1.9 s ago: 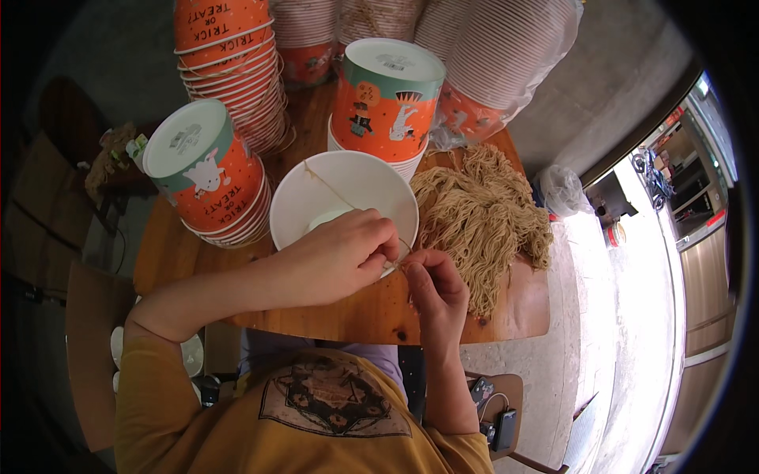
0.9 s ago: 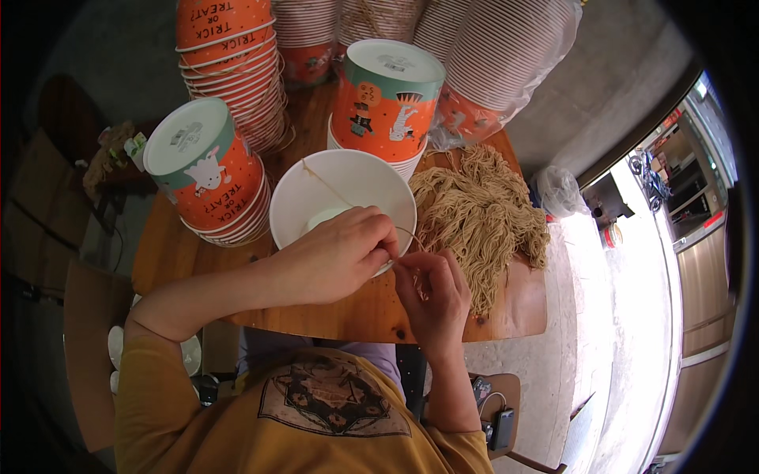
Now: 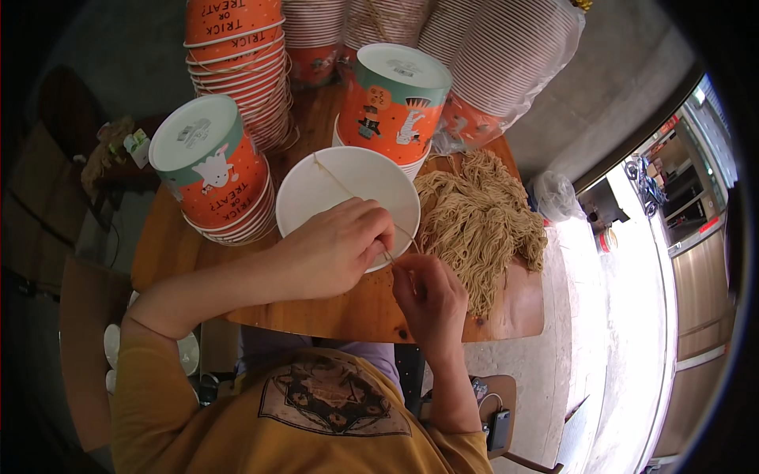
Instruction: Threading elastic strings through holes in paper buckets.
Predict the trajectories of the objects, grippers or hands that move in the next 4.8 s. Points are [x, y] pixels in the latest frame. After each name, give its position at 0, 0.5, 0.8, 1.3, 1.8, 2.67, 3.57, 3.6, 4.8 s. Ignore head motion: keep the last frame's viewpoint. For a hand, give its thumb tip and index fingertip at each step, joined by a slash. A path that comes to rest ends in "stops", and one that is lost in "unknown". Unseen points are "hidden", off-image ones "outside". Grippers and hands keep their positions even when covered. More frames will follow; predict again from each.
orange Halloween paper bucket: [346, 199] [364, 209] [381, 217] [383, 205] [377, 203] [386, 219] [210, 145] stops
orange Halloween paper bucket: [394, 104] [394, 104] [394, 104] [394, 104] [394, 104] [394, 104] [394, 104] [394, 104] [542, 81]
tan elastic string: [353, 196] [388, 217] [396, 204] [401, 194] [397, 190] [401, 227] [284, 204] stops
left hand: [377, 247]/[381, 241] [353, 277]/[360, 258] [314, 256]/[329, 247] [359, 242]/[350, 237] [342, 249]/[343, 241] [325, 272]/[331, 260] [121, 167]/[121, 142] [126, 170]/[125, 146] [447, 185]/[459, 154]
right hand: [397, 273]/[404, 264] [428, 256]/[432, 247] [391, 244]/[395, 237] [377, 226]/[385, 224] [381, 219]/[392, 216] [390, 286]/[398, 265] [281, 148]/[283, 154] [299, 140]/[305, 136] [619, 157]/[617, 162]

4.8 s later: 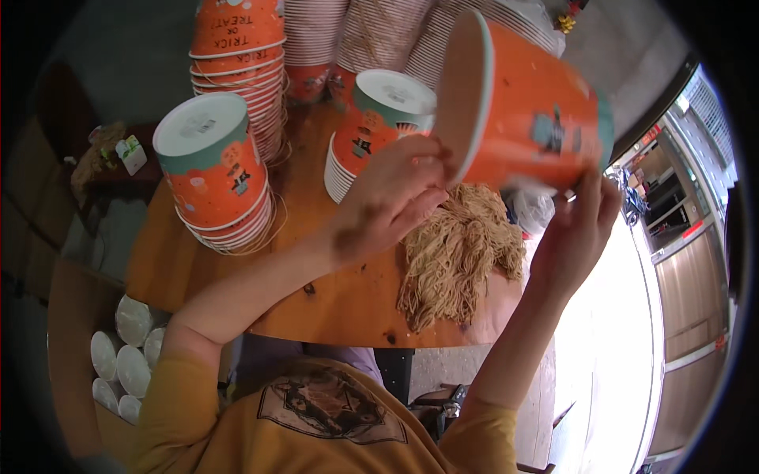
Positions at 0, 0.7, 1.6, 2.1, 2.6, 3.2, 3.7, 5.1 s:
orange Halloween paper bucket: [522, 107] [352, 225] [354, 231] [354, 231] [354, 231] [355, 231] [353, 230] [339, 224]
tan elastic string: hidden hidden hidden [372, 324] [358, 325] [369, 296] [359, 291] [389, 255]
left hand: [435, 201]/[446, 173] [357, 290]/[363, 274] [360, 330]/[363, 318] [350, 327]/[349, 329] [351, 323]/[338, 327] [342, 285]/[348, 275] [344, 287]/[350, 278] [379, 277]/[393, 249]
right hand: [590, 172]/[588, 177] [439, 267]/[442, 263] [401, 329]/[409, 326] [390, 326]/[397, 324] [350, 334]/[361, 320] [372, 299]/[385, 305] [367, 291]/[379, 296] [384, 268]/[384, 269]

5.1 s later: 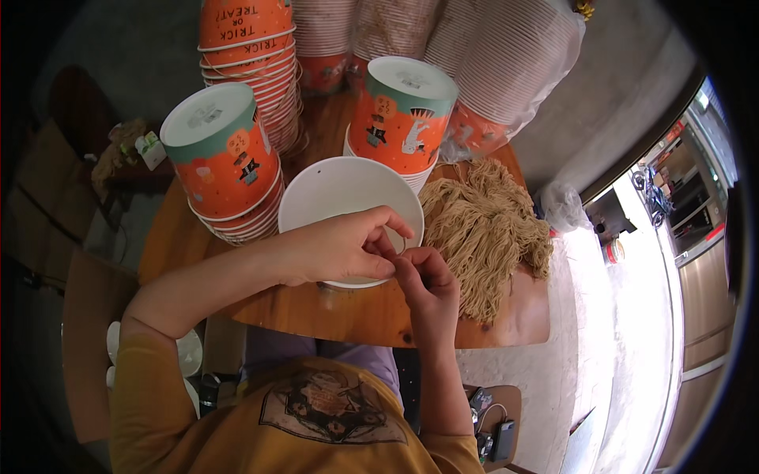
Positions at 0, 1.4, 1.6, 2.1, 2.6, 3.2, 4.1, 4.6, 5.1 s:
tan elastic string: [403, 246] [394, 271] [404, 263] [429, 243] [423, 250] [417, 266] [407, 261] [405, 261] [416, 267]
left hand: [392, 270]/[409, 241] [400, 263]/[405, 259] [406, 266]/[406, 266] [413, 264]/[412, 269] [410, 256]/[415, 257] [399, 269]/[416, 245] [394, 265]/[400, 253] [396, 262]/[399, 251] [406, 270]/[421, 241]
right hand: [398, 260]/[398, 262] [398, 285]/[403, 276] [423, 239]/[413, 233] [420, 266]/[428, 253] [395, 275]/[409, 272] [414, 273]/[425, 259] [408, 266]/[418, 265] [407, 271]/[418, 267] [418, 271]/[423, 275]

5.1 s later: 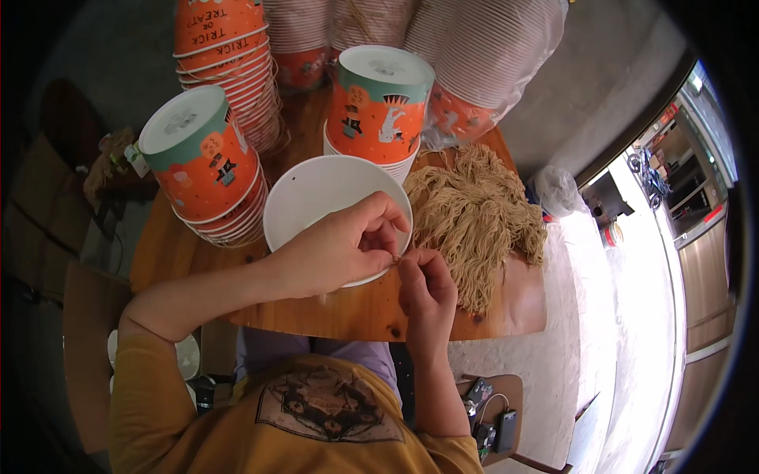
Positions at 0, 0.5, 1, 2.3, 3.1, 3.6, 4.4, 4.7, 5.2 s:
left hand: [387, 264]/[401, 232] [392, 262]/[402, 228] [390, 261]/[401, 226] [391, 262]/[408, 230] [394, 267]/[397, 252] [396, 264]/[399, 248] [394, 258]/[399, 241] [392, 259]/[392, 249] [389, 251]/[388, 243]
right hand: [402, 264]/[406, 268] [401, 267]/[413, 255] [402, 270]/[413, 260] [405, 263]/[407, 259] [401, 269]/[414, 266] [400, 272]/[409, 267] [405, 265]/[409, 263] [413, 262]/[415, 261] [419, 271]/[423, 272]

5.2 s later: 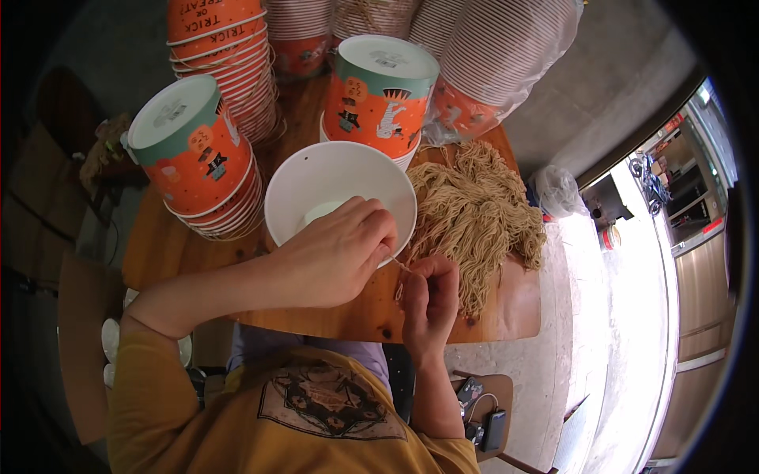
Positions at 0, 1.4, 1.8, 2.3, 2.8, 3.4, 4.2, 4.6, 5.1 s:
orange Halloween paper bucket: [339, 199] [379, 228] [381, 224] [373, 221] [374, 220] [342, 215] stops
tan elastic string: [401, 265] [348, 246] [356, 234] [351, 231] [341, 226] [391, 217] [395, 229] [399, 223] [411, 229]
left hand: [382, 252]/[381, 244] [323, 254]/[329, 245] [338, 246]/[333, 238] [321, 269]/[325, 263] [337, 284]/[320, 267] [326, 164]/[313, 165] [372, 321]/[376, 302] [369, 319]/[368, 311] [373, 315]/[376, 301]
right hand: [412, 273]/[417, 274] [367, 230]/[377, 228] [375, 220]/[387, 223] [367, 220]/[378, 221] [370, 210]/[379, 212] [491, 234]/[483, 226] [465, 256]/[459, 243] [418, 291]/[426, 268] [386, 312]/[393, 305]

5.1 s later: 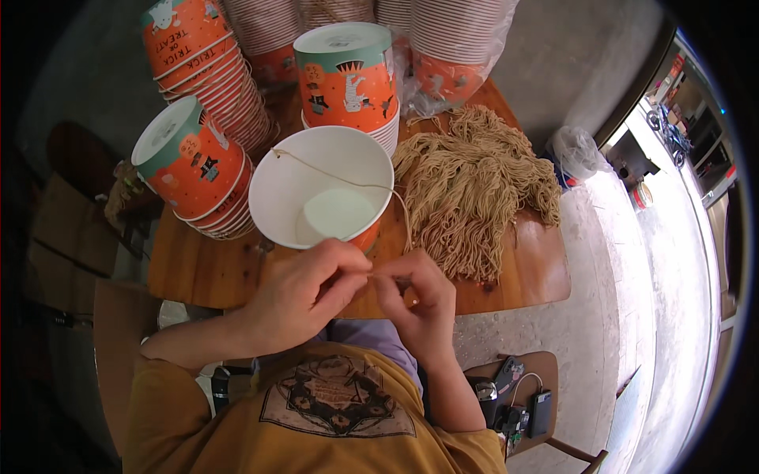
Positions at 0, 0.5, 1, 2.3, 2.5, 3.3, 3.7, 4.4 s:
tan elastic string: [388, 188] [392, 188] [392, 185] [394, 184] [393, 185] [390, 184] [390, 183] [383, 168]
left hand: [359, 281]/[358, 264] [354, 249]/[356, 221] [355, 248]/[357, 221] [360, 258]/[362, 247] [355, 251]/[356, 227] [357, 247]/[364, 214] [365, 222]/[361, 219] [360, 206]/[371, 190]
right hand: [381, 281]/[386, 272] [388, 244]/[400, 240] [383, 243]/[391, 240] [377, 264]/[389, 263] [381, 249]/[393, 250] [375, 234]/[387, 234] [375, 236]/[388, 235] [376, 213]/[379, 216]

